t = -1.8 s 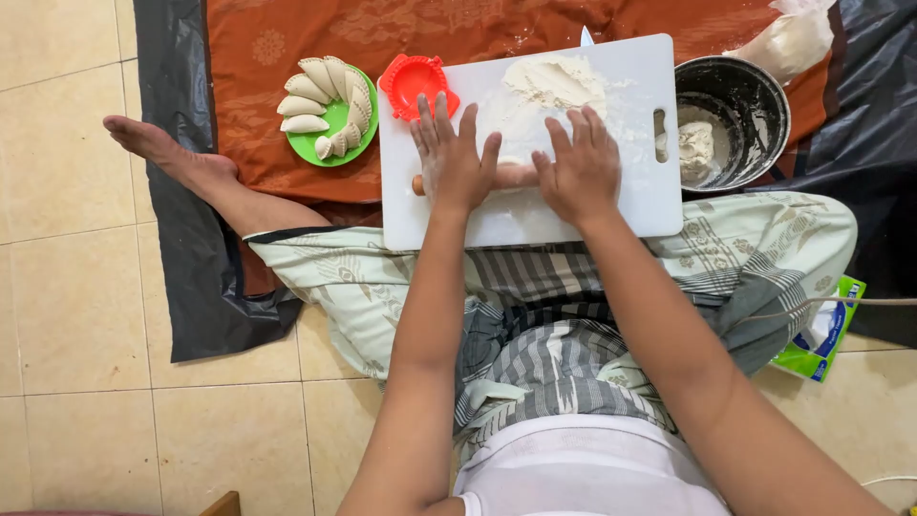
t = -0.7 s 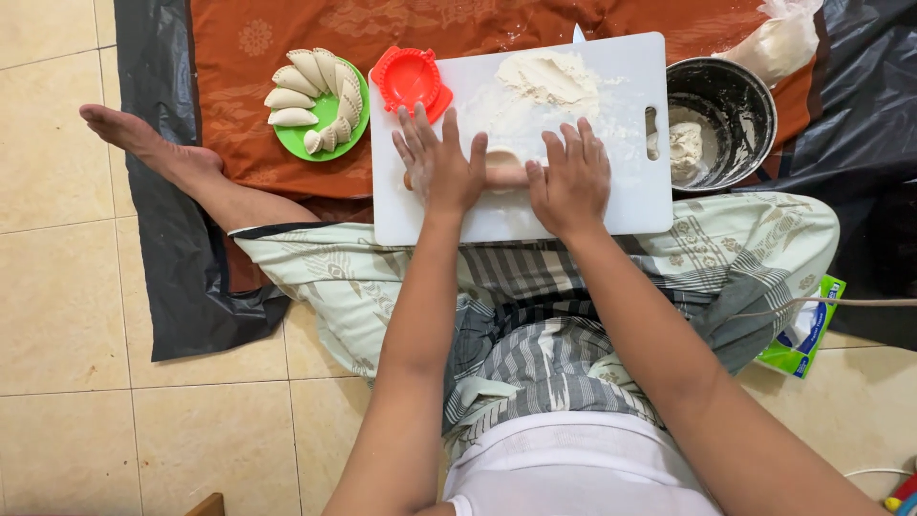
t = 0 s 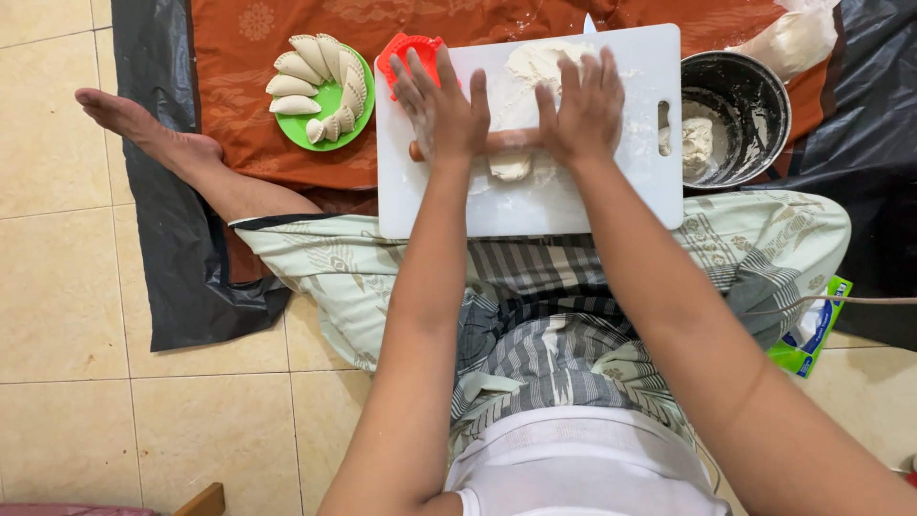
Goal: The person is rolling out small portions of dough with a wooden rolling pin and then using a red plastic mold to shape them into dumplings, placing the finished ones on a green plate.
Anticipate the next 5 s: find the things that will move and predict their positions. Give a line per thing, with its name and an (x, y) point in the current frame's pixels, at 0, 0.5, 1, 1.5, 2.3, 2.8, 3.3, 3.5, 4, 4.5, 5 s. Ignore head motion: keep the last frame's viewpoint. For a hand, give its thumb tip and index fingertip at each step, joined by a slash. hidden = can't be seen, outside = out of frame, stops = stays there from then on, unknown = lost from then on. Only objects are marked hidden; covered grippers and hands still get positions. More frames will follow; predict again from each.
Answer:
wooden rolling pin: (507, 142) (506, 139) (511, 162) (514, 136) (538, 123) (598, 85) (539, 190) (531, 159) (528, 175) (522, 156) (525, 143)
left hand: (480, 73)/(440, 46) (488, 76)/(450, 43) (497, 129)/(463, 95) (493, 76)/(463, 45) (524, 199)/(510, 167) (485, 129)/(500, 136) (512, 163)/(480, 126) (509, 100)/(478, 68) (500, 139)/(464, 109) (479, 91)/(447, 68) (480, 62)/(443, 45)
right hand: (540, 84)/(560, 60) (542, 86)/(564, 61) (541, 152)/(560, 117) (548, 91)/(571, 60) (589, 166)/(595, 133) (643, 153)/(659, 119) (575, 203)/(571, 176) (572, 129)/(585, 90) (568, 156)/(578, 120) (557, 107)/(574, 72) (568, 75)/(587, 42)

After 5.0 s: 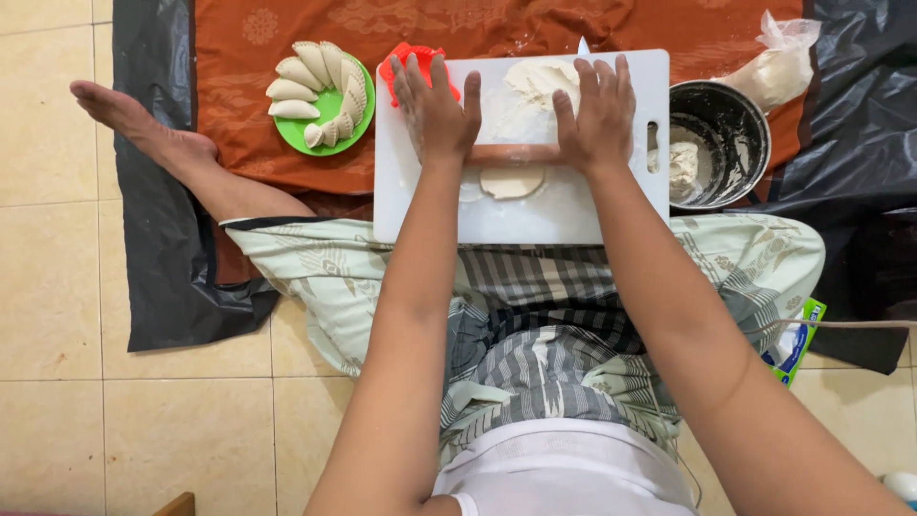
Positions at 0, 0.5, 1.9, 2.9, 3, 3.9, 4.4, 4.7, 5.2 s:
wooden rolling pin: (516, 153) (512, 172) (522, 166) (615, 95) (616, 93) (518, 183) (520, 172) (523, 160) (522, 176)
flat round piece of dough: (512, 175) (512, 175) (512, 175) (521, 155) (520, 155) (507, 160) stops
left hand: (476, 74)/(441, 57) (480, 131)/(442, 113) (502, 137)/(456, 94) (530, 183)/(531, 172) (527, 179)/(525, 174) (498, 154)/(467, 108) (494, 140)/(469, 101) (498, 112)/(470, 74) (493, 150)/(469, 116)
right hand: (559, 90)/(577, 62) (543, 147)/(564, 109) (552, 157)/(566, 121) (642, 154)/(664, 126) (643, 153)/(665, 125) (549, 182)/(567, 139) (554, 151)/(575, 117) (561, 115)/(583, 86) (558, 159)/(575, 132)

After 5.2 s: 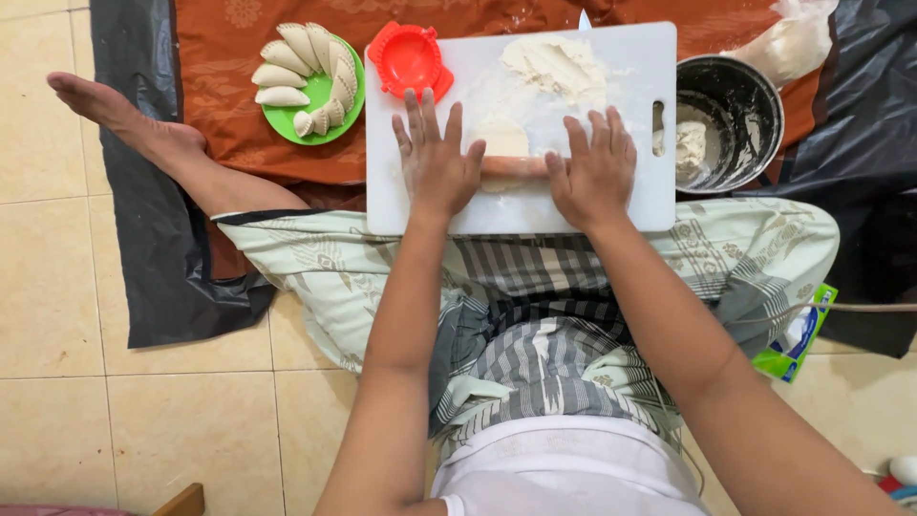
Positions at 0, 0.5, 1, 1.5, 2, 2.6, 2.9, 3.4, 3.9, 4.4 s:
wooden rolling pin: (514, 168) (514, 123) (515, 144) (511, 150) (516, 117) (519, 168) (521, 165) (621, 79) (587, 98) (507, 184)
flat round piece of dough: (500, 152) (500, 152) (500, 152) (500, 152) (500, 152) (500, 152) (500, 152) (503, 143) (481, 154) (487, 153)
left hand: (482, 141)/(457, 104) (479, 49)/(450, 17) (487, 105)/(451, 64) (484, 122)/(451, 76) (486, 54)/(451, 13) (473, 147)/(433, 110) (426, 171)/(415, 136) (502, 145)/(459, 106) (490, 181)/(489, 172) (484, 153)/(450, 110)
right hand: (552, 150)/(570, 120) (553, 52)/(575, 27) (553, 108)/(576, 75) (542, 125)/(561, 90) (547, 48)/(570, 11) (535, 167)/(554, 130) (569, 188)/(568, 153) (648, 144)/(675, 110) (627, 154)/(645, 125) (533, 192)/(541, 142)

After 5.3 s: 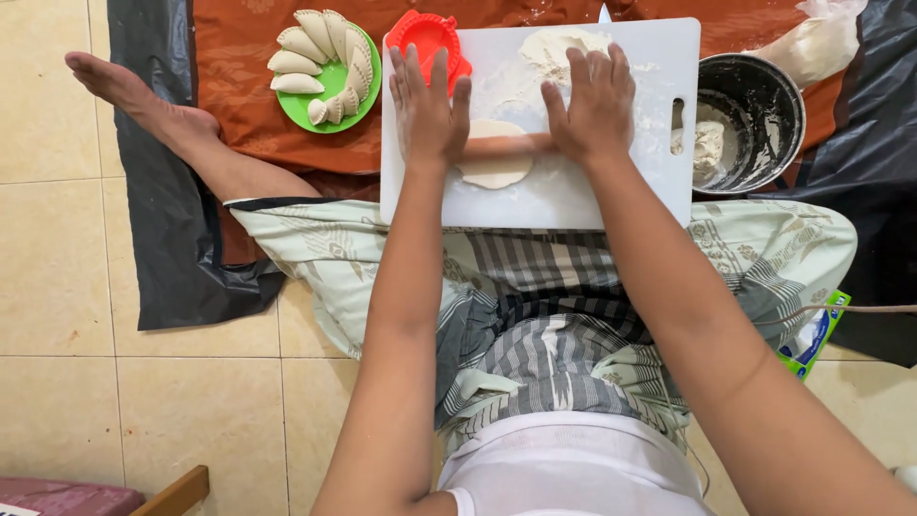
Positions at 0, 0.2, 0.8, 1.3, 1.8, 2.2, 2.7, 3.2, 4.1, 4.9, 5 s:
wooden rolling pin: (504, 146) (505, 152) (511, 129) (517, 168) (516, 160) (513, 142) (522, 171) (510, 140) (521, 151) (526, 133) (528, 151)
left hand: (466, 80)/(444, 52) (470, 94)/(445, 63) (482, 55)/(452, 24) (494, 155)/(467, 114) (494, 129)/(456, 95) (492, 98)/(455, 64) (494, 167)/(452, 129) (475, 85)/(447, 54) (499, 121)/(461, 86) (497, 99)/(467, 66) (496, 138)/(468, 105)
right hand: (547, 83)/(571, 53) (546, 99)/(569, 68) (554, 49)/(573, 26) (550, 147)/(566, 117) (547, 130)/(568, 98) (540, 89)/(566, 60) (545, 169)/(571, 131) (540, 94)/(567, 56) (545, 139)/(566, 100) (552, 113)/(573, 76) (553, 151)/(570, 114)

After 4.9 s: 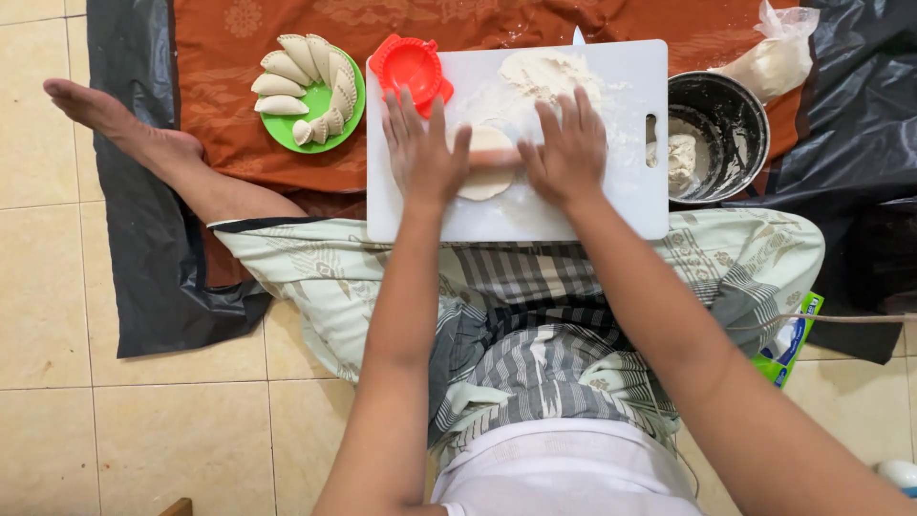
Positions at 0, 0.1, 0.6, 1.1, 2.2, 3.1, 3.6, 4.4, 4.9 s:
wooden rolling pin: (499, 158) (501, 174) (492, 130) (505, 164) (508, 174) (564, 108) (564, 107) (510, 177) (501, 149)
left hand: (469, 127)/(439, 97) (470, 163)/(441, 133) (444, 67)/(423, 36) (475, 154)/(441, 118) (471, 195)/(453, 175) (498, 177)/(502, 164) (496, 166)/(497, 161) (467, 182)/(442, 154) (469, 91)/(441, 64)
right hand: (521, 138)/(539, 103) (524, 173)/(538, 138) (512, 72)/(534, 41) (518, 154)/(540, 111) (530, 180)/(533, 146) (599, 147)/(614, 129) (601, 149)/(617, 129) (550, 186)/(562, 153) (528, 100)/(541, 53)

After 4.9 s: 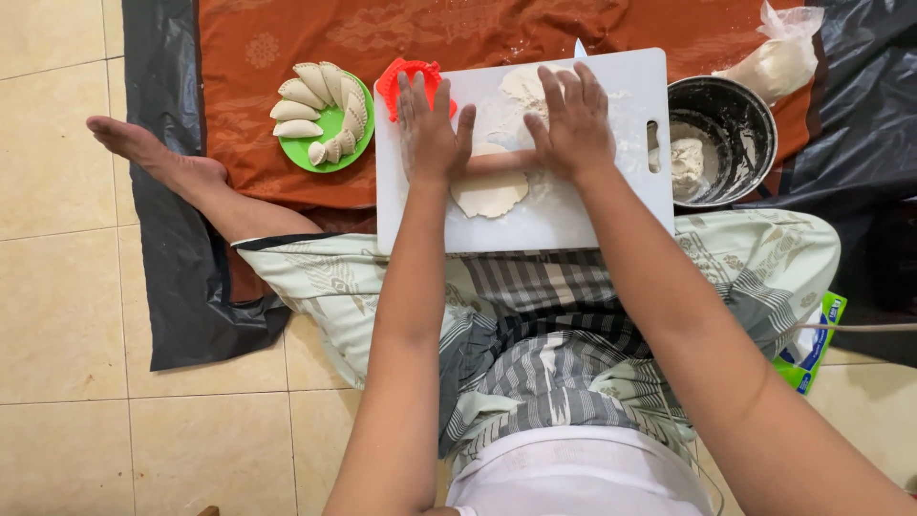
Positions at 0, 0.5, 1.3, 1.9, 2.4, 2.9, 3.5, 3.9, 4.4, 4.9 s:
wooden rolling pin: (504, 162) (501, 174) (501, 163) (505, 188) (494, 145) (489, 193) (568, 89) (567, 91) (560, 97) (498, 162)
left hand: (471, 106)/(446, 82) (479, 138)/(454, 103) (474, 123)/(437, 85) (482, 190)/(457, 158) (458, 88)/(440, 60) (416, 196)/(407, 164) (485, 164)/(448, 137) (481, 154)/(476, 153) (529, 211)/(519, 186) (479, 133)/(447, 93)
right hand: (530, 114)/(542, 68) (526, 137)/(546, 92) (525, 116)/(547, 73) (533, 184)/(551, 141) (521, 102)/(544, 64) (530, 202)/(530, 173) (609, 126)/(623, 104) (608, 128)/(625, 104) (608, 135)/(622, 106) (523, 155)/(531, 107)

